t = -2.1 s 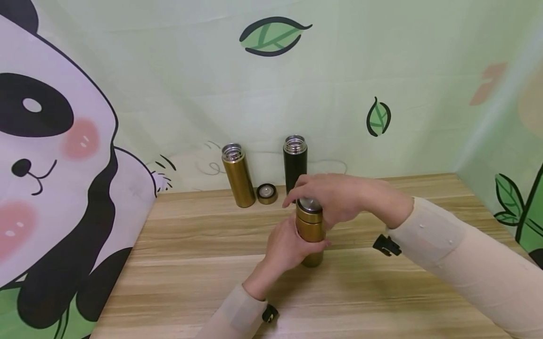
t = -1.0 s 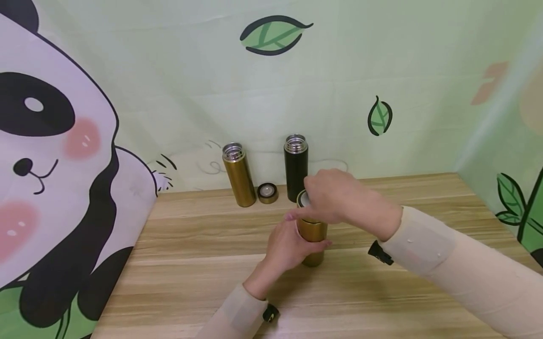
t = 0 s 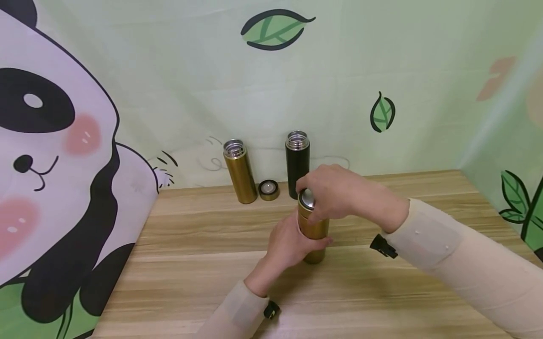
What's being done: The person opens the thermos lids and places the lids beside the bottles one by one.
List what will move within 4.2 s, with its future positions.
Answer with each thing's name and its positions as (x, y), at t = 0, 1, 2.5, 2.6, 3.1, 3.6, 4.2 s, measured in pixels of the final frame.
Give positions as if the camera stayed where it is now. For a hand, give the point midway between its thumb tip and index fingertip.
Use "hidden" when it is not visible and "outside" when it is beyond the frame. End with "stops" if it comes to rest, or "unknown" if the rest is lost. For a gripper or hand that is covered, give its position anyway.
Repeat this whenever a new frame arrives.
right hand: (298, 205) (308, 210) (295, 198) (296, 199) (297, 202) (300, 205) (307, 208)

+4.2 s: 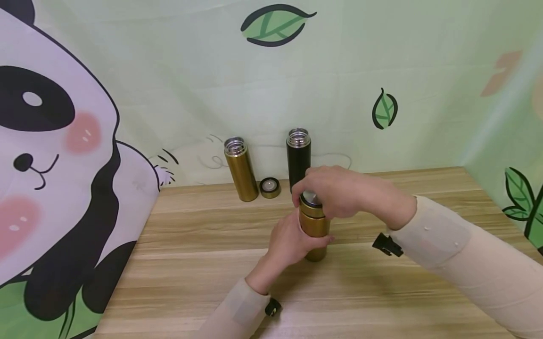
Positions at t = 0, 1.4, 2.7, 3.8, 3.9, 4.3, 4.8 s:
gold thermos lid: (313, 203) (313, 204) (313, 201) (312, 202) (312, 202) (312, 197) (326, 187)
right hand: (309, 206) (306, 208) (297, 196) (303, 204) (304, 204) (305, 201) (314, 193)

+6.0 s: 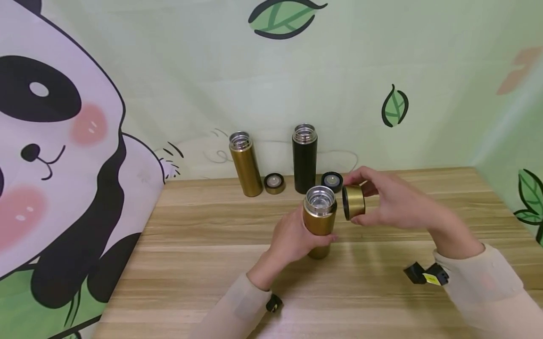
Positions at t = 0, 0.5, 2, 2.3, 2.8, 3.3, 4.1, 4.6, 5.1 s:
gold thermos bottle: (319, 227) (319, 227) (319, 227) (319, 227) (319, 226) (319, 227) (317, 224) (316, 222) (313, 217)
gold thermos lid: (354, 202) (354, 209) (354, 224) (354, 225) (356, 227) (356, 228) (357, 227) (351, 229) (347, 228)
right hand: (339, 201) (338, 207) (338, 221) (341, 223) (343, 226) (343, 225) (345, 224) (339, 226) (336, 225)

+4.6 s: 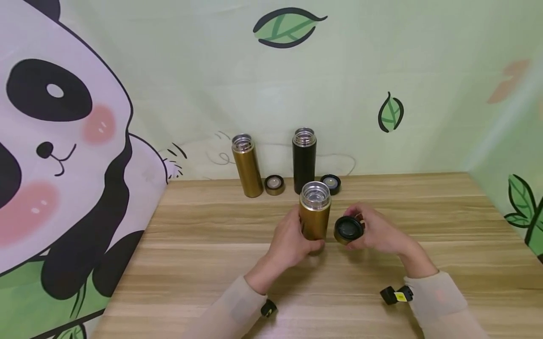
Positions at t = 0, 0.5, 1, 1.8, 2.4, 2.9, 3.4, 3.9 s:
gold thermos bottle: (314, 222) (311, 218) (303, 209) (287, 197) (282, 191) stops
gold thermos lid: (348, 230) (344, 228) (341, 223) (332, 214) (320, 212) (313, 209) (310, 210) (308, 210)
left hand: (310, 220) (307, 218) (300, 212) (285, 198) (279, 194) stops
right hand: (337, 226) (333, 225) (330, 221) (322, 211) (311, 208) (306, 206) stops

